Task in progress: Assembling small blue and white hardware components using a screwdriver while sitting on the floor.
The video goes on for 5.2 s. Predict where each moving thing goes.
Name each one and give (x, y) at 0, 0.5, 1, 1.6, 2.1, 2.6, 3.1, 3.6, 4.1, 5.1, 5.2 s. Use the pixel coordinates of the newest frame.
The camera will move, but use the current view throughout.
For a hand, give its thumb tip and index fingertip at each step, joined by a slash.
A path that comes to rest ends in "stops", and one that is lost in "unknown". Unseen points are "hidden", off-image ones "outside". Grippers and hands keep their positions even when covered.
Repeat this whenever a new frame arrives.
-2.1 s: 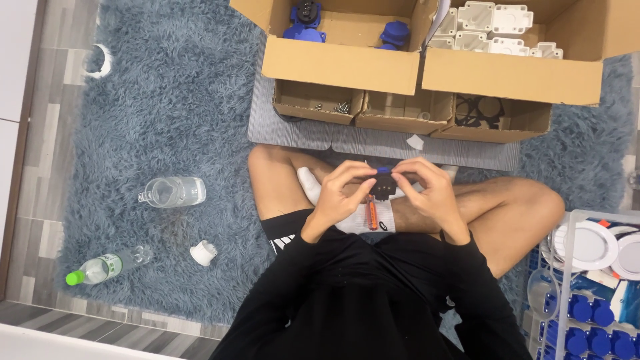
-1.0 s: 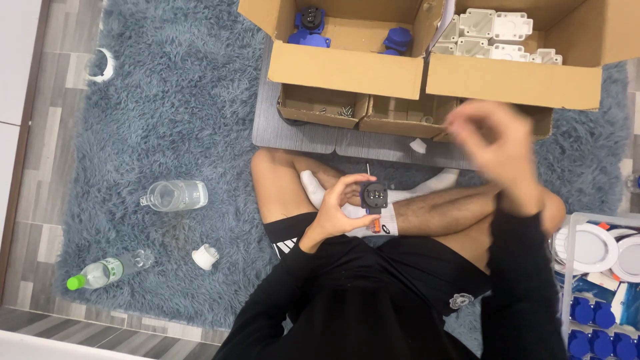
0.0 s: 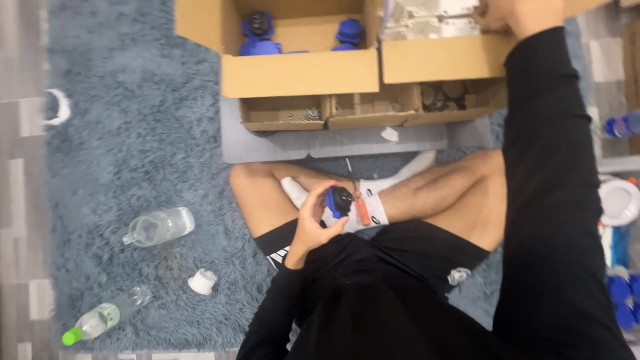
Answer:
blue socket with flip lid: (339, 201) (344, 205) (340, 199) (340, 197) (336, 197) (326, 194) (335, 200) (349, 203) (348, 206) (334, 208) (332, 207)
white socket housing: (490, 31) (495, 30) (517, 23) (378, 196) (365, 199) (358, 205) (360, 202) (362, 199) (358, 201) (335, 196) (332, 194)
left hand: (345, 221)/(334, 183) (350, 225)/(341, 186) (346, 216)/(338, 180) (354, 212)/(338, 177) (350, 210)/(333, 180) (342, 206)/(320, 179) (347, 211)/(331, 184) (354, 217)/(344, 189) (347, 211)/(344, 188) (343, 214)/(332, 182) (341, 212)/(331, 183)

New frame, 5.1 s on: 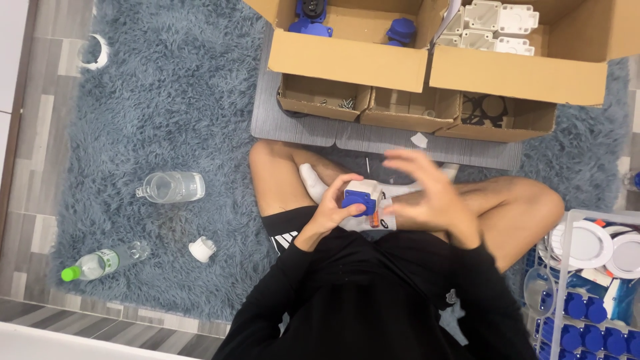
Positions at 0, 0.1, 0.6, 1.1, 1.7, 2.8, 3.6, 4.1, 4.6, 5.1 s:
blue socket with flip lid: (358, 203) (356, 202) (353, 204) (348, 199) (348, 201) (350, 202) (351, 205) (367, 213) (369, 218) (364, 165)
white socket housing: (365, 191) (362, 189) (356, 192) (357, 191) (357, 192) (355, 191) (356, 192) (365, 196) (366, 201) (357, 161)
left hand: (367, 210)/(361, 177) (365, 209)/(359, 178) (364, 209)/(355, 182) (356, 196)/(349, 181) (358, 198)/(352, 181) (364, 203)/(355, 180) (367, 208)/(357, 182) (383, 221)/(364, 181) (383, 222)/(369, 184) (376, 179)/(358, 152)
right hand: (380, 211)/(384, 164) (407, 160)/(408, 128) (395, 102)/(404, 118) (378, 104)/(387, 112) (389, 101)/(397, 110) (381, 202)/(378, 189) (373, 204)/(373, 197) (379, 196)/(376, 198) (383, 189)/(372, 199) (361, 228)/(361, 207)

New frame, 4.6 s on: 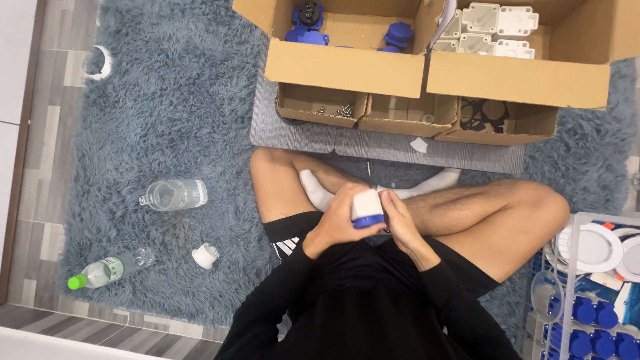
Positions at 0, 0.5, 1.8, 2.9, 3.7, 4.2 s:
blue socket with flip lid: (369, 221) (363, 169) (378, 136) stops
white socket housing: (366, 204) (356, 164) (371, 141) stops
orange-handled screwdriver: (370, 178) (375, 201) (457, 191) (358, 106) (443, 166) (434, 191)
small metal screw: hidden hidden hidden hidden (346, 126) (352, 174)
left hand: (383, 225)/(368, 187) (375, 182)/(356, 155) (352, 180)/(339, 159) (361, 192)/(354, 182) (332, 159)/(324, 132) (348, 178)/(352, 166)
right hand: (383, 192)/(372, 202) (362, 231)/(361, 210) (470, 209)/(496, 189) (355, 109)/(349, 92) (468, 180)/(508, 177) (451, 199)/(483, 190)

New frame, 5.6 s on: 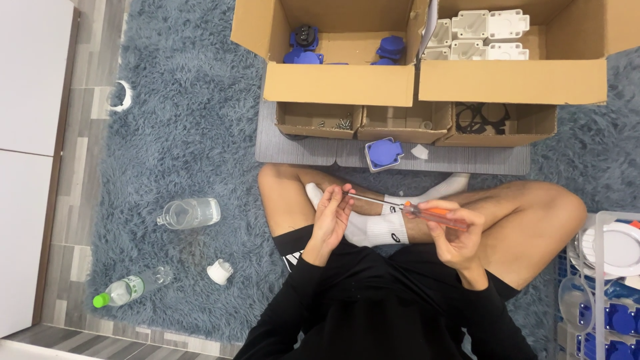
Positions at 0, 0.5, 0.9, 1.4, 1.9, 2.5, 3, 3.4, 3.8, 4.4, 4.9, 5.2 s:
blue socket with flip lid: (385, 152) (385, 152) (385, 152) (376, 153) (380, 159) stops
white socket housing: (379, 158) (379, 158) (379, 158) (373, 162) (376, 168) stops
orange-handled screwdriver: (412, 208) (420, 202) (450, 182) (433, 150) (417, 151) (417, 153) (409, 161) (413, 149) (412, 160) (411, 152) (409, 164) (409, 161)
small metal screw: (347, 194) (348, 200) (359, 191) (383, 173) (386, 179) (385, 184) stops
left hand: (335, 189)/(338, 188) (338, 196)/(341, 197) (377, 218)/(375, 202) (388, 172)/(377, 147) (387, 171)/(380, 156) (387, 176)/(380, 162) stops
right hand: (426, 219)/(448, 214) (433, 210)/(464, 186) (466, 181)/(522, 151) (446, 143)/(496, 120) (433, 151)/(452, 112) (388, 140)/(436, 98) (416, 167)/(409, 115) (389, 139)/(418, 102) (424, 163)/(406, 117) (394, 148)/(415, 111) (428, 169)/(400, 114) (410, 166)/(405, 120)

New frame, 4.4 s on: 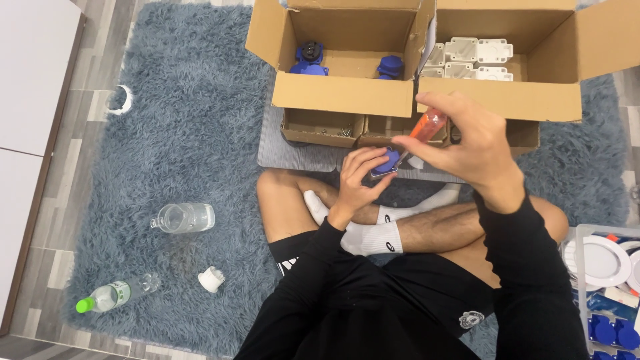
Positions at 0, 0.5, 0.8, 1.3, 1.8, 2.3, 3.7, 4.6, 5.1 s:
orange-handled screwdriver: (418, 136) (417, 144) (417, 142) (418, 136) (416, 141) (423, 142) (414, 148) stops
right hand: (402, 134)/(423, 97) (434, 151)/(411, 94) (417, 149)/(414, 103) (386, 128)/(421, 89) (421, 152)/(415, 106) (395, 137)/(420, 99) (423, 161)/(411, 117) (431, 161)/(412, 113) (396, 147)/(408, 110)

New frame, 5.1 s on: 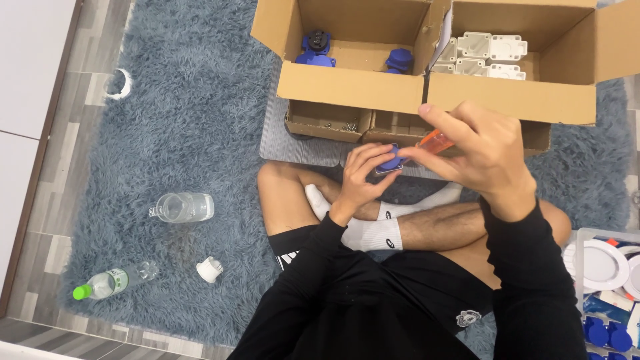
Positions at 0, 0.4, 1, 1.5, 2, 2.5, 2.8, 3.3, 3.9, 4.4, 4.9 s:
orange-handled screwdriver: (427, 146) (426, 150) (425, 150) (431, 137) (443, 134) (377, 117) (382, 119) (458, 174) (435, 200) (437, 200) (441, 203)
small metal screw: hidden hidden hidden hidden hidden hidden hidden (362, 152) (358, 197) (358, 199) (357, 202)
left hand: (398, 172)/(394, 154) (399, 172)/(394, 155) (399, 172)/(394, 155) (399, 170)/(394, 154) (397, 170)/(391, 155) (397, 168)/(393, 154) (395, 168)/(390, 154) (370, 181)/(354, 158) (360, 203)/(357, 189) (361, 202)/(359, 194) (363, 207)/(359, 200)
right hand: (407, 145)/(423, 108) (438, 161)/(425, 120) (433, 159)/(419, 117) (421, 138)/(444, 100) (477, 131)/(531, 107) (388, 125)/(397, 104) (393, 127)/(404, 108) (493, 181)/(532, 171) (471, 202)/(500, 189) (472, 202)/(502, 189) (476, 203)/(506, 189)

